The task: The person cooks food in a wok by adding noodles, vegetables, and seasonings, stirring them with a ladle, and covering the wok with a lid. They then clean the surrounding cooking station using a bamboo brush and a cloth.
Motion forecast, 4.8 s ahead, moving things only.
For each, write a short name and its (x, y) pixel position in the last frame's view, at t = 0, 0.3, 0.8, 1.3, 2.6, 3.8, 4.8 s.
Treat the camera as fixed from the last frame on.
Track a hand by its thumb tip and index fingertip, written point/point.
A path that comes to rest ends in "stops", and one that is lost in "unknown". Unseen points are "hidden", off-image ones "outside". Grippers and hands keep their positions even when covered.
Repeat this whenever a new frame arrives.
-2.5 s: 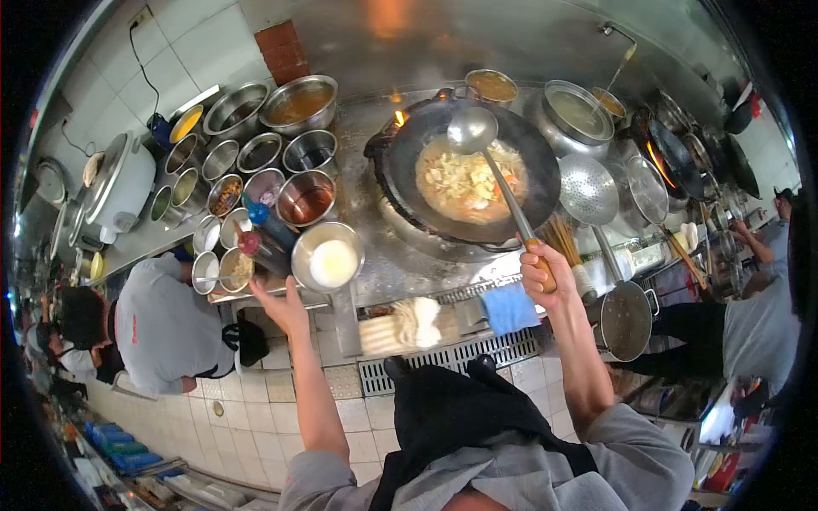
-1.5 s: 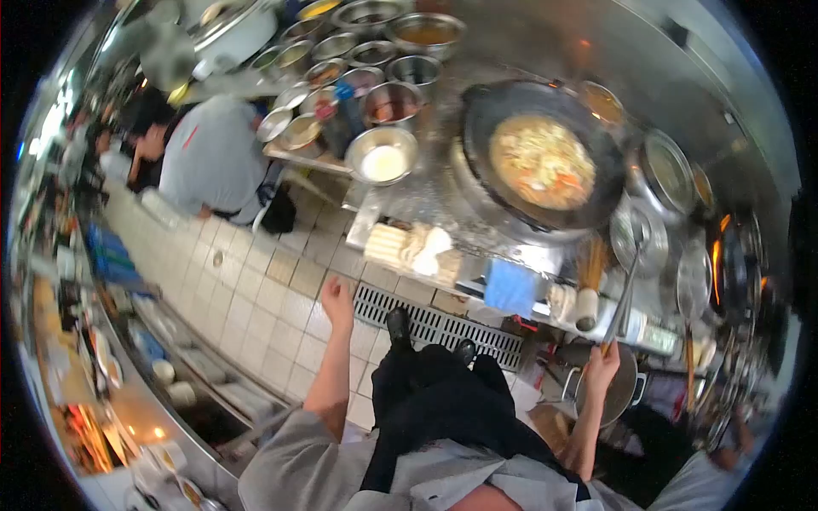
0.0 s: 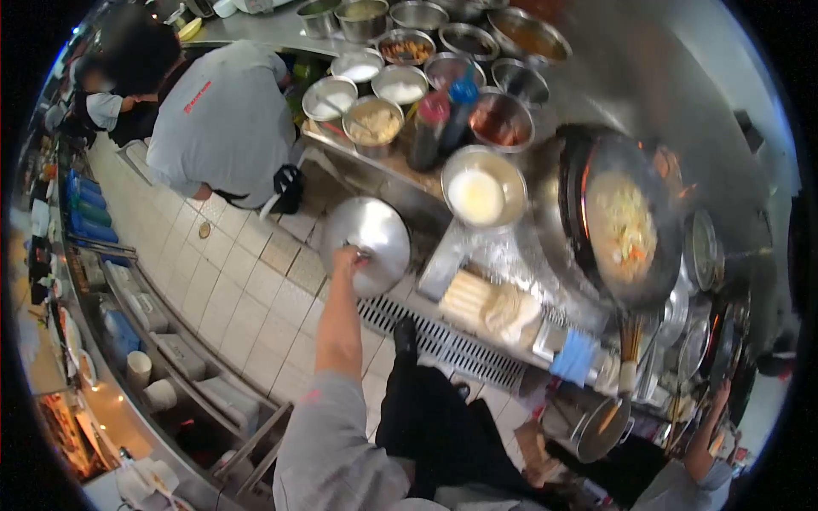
round steel wok lid: (366, 245) (321, 280) (430, 316) (657, 237) (626, 226) stops
left hand: (357, 248)/(358, 249) (307, 300)/(308, 300) (409, 374)/(410, 362) (682, 235)/(675, 229) (626, 395)/(634, 369) (423, 467)/(420, 445) (434, 471)/(430, 448)
right hand: (530, 444)/(535, 443) (523, 467)/(527, 463) (526, 472)/(526, 469) (514, 466)/(513, 464) (559, 368)/(556, 364) stops

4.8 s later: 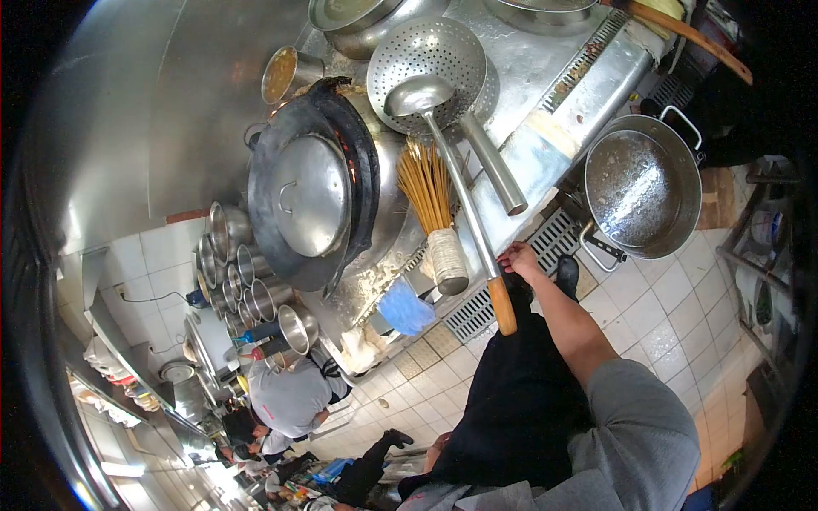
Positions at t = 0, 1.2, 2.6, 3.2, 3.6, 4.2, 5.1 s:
long steel ladle with wooden handle: (459, 188) (459, 188) (459, 188) (464, 195) (424, 87) (389, 12) outside
perforated steel skimmer: (433, 87) (433, 87) (433, 87) (433, 87) (433, 87) (433, 87) (457, 83)
long white cloth: hidden hidden (462, 344) (444, 354) (461, 325) hidden hidden
left hand: (457, 447)/(446, 433) (460, 443)/(449, 429) (514, 381)/(512, 371) (470, 391)/(468, 389) (489, 370)/(482, 365) (519, 262)/(488, 231) (538, 203)/(494, 167)
right hand: (508, 250)/(503, 251) (506, 248)/(503, 249) (506, 385)/(511, 378) (481, 312)/(486, 297) (471, 231)/(471, 219) (388, 20)/(388, 26) (393, 6)/(407, 4)

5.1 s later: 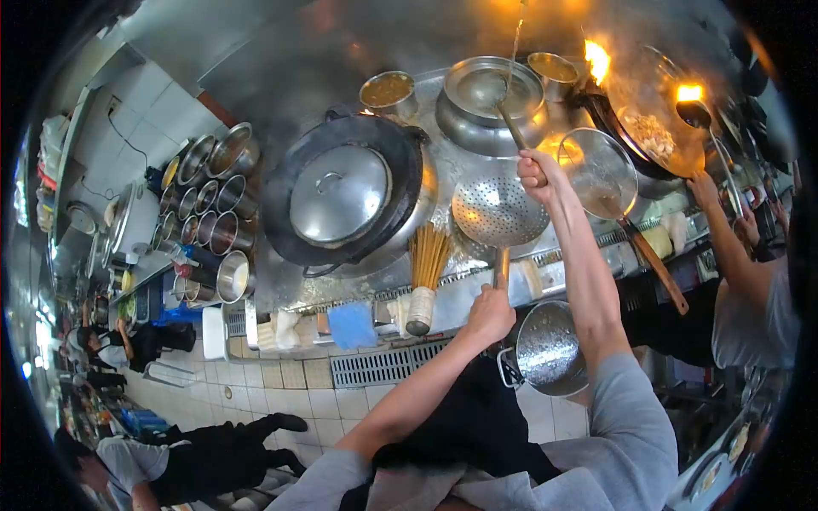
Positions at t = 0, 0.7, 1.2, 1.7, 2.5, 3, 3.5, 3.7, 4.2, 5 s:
long steel ladle with wooden handle: (513, 129) (457, 108) (444, 103) (481, 127) (453, 140) (472, 269) (471, 279) (465, 278) (450, 269) (491, 266)
bamboo wok brush: (424, 277) (424, 277) (424, 277) (424, 277) (424, 277) (424, 277) (424, 277) (424, 277) (430, 271) (586, 202)
left hand: (507, 310)/(495, 276) (469, 386)/(466, 351) (443, 401)/(442, 372) (423, 409)/(420, 381) (363, 405)/(365, 385) (353, 398)/(352, 391) (350, 415)/(348, 413) (311, 392)/(310, 387) (330, 357)/(331, 348) (507, 289)/(512, 300)
right hand: (522, 151)/(529, 157) (475, 132)/(480, 136) (460, 169)/(459, 152) (481, 178)/(482, 171) (447, 236)/(456, 207) (455, 356)/(475, 334) (457, 349)/(474, 335) (449, 353)/(476, 339) (410, 314)/(434, 287) (596, 267)/(611, 245)

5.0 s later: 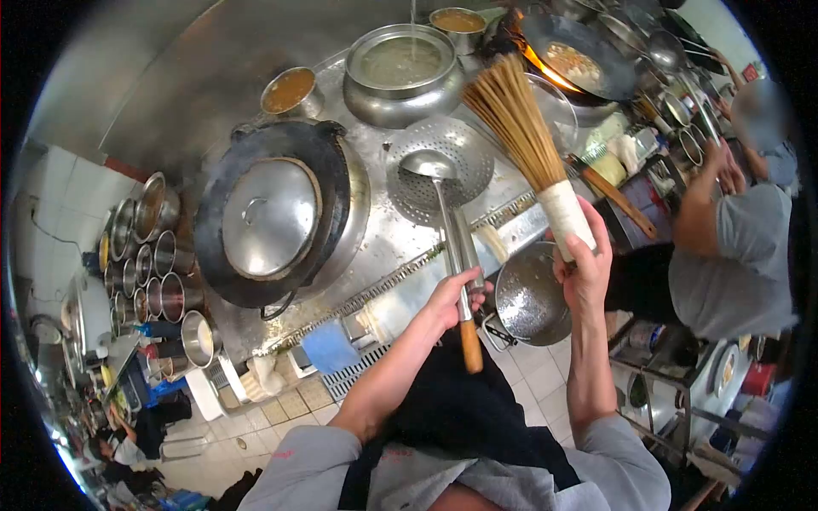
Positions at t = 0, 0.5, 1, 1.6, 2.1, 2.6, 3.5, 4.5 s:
long steel ladle with wooden handle: (450, 249) (398, 280) (388, 252) (384, 197) (359, 188) (364, 186) (358, 169) (355, 167)
perforated steel skimmer: (442, 179) (430, 216) (415, 184) (412, 146) (409, 144) (416, 143) (413, 133) (412, 135)
bamboo wok brush: (534, 156) (400, 136) (487, 143) (499, 210) (522, 179) (440, 190) (479, 186) (411, 230)
left hand: (473, 266)/(482, 274) (408, 316)/(411, 331) (395, 264)/(408, 278) (398, 176)/(409, 199) (369, 159)/(383, 179) (378, 154)/(393, 170) (371, 139)/(397, 164) (366, 137)/(393, 161)
right hand: (570, 229)/(577, 198) (435, 136)/(417, 125) (501, 159)/(504, 153) (492, 184)/(506, 178) (521, 174)/(530, 167) (441, 221)/(439, 218) (490, 199)/(497, 188) (421, 265)/(426, 255)

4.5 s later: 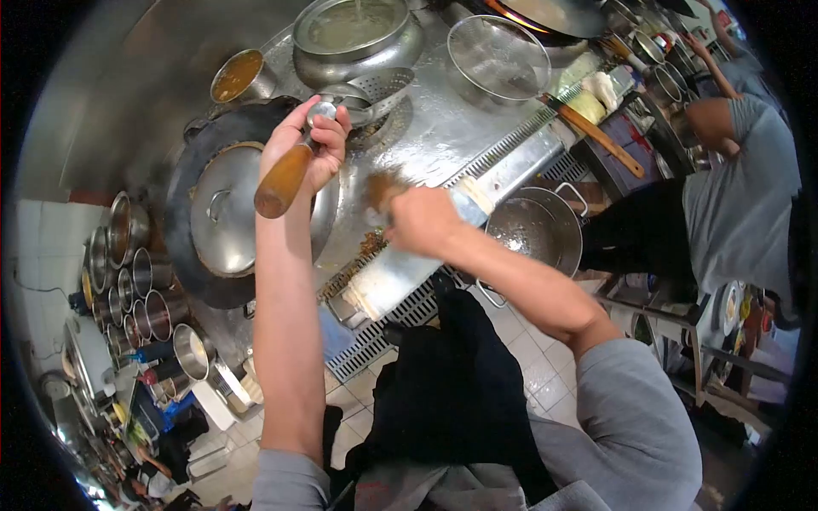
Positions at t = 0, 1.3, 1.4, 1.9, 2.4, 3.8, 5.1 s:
long steel ladle with wooden handle: (311, 134) (299, 115) (300, 112) (297, 105) (305, 127) (400, 177) (307, 24)
perforated steel skimmer: (372, 93) (352, 75) (367, 92) (356, 94) (370, 104) (361, 111) (346, 115)
bamboo wok brush: (385, 193) hidden hidden (394, 143) (374, 207) (367, 232) (367, 232)
left hand: (316, 97)/(353, 120) (310, 88)/(337, 99) (311, 88)/(336, 106) (304, 83)/(332, 110) (320, 87)/(341, 99) (437, 256)/(423, 238) (399, 419)/(397, 417)
right hand: (401, 229)/(405, 217) (312, 276)/(324, 266) (302, 298)/(315, 283) (397, 158)/(400, 152) (363, 255)/(369, 245) (444, 266)/(443, 263) (306, 16)/(313, 16)

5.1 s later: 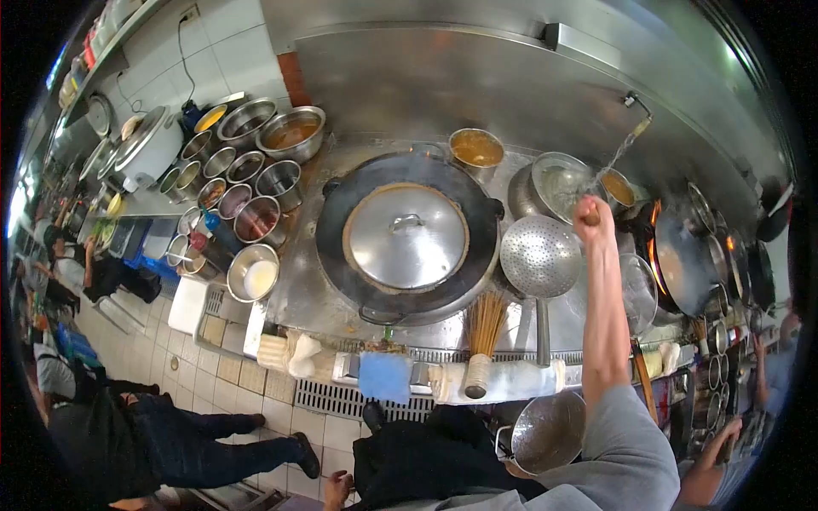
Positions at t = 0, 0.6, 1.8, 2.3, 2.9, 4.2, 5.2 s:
long steel ladle with wooden handle: (584, 199) (579, 219) (520, 188) (519, 193) (550, 211) (576, 212) (602, 286)
left hand: (350, 475)/(346, 472) (348, 501)/(344, 498) (357, 498)/(356, 495) (363, 509)/(358, 504) (360, 501)/(355, 498) (364, 505)/(357, 503) (495, 392)/(487, 364)
right hand: (587, 193)/(592, 199) (578, 239)/(581, 243) (536, 227)/(536, 224) (535, 235)/(534, 231) (555, 253)/(555, 248) (584, 216)/(588, 225) (620, 316)/(606, 307)

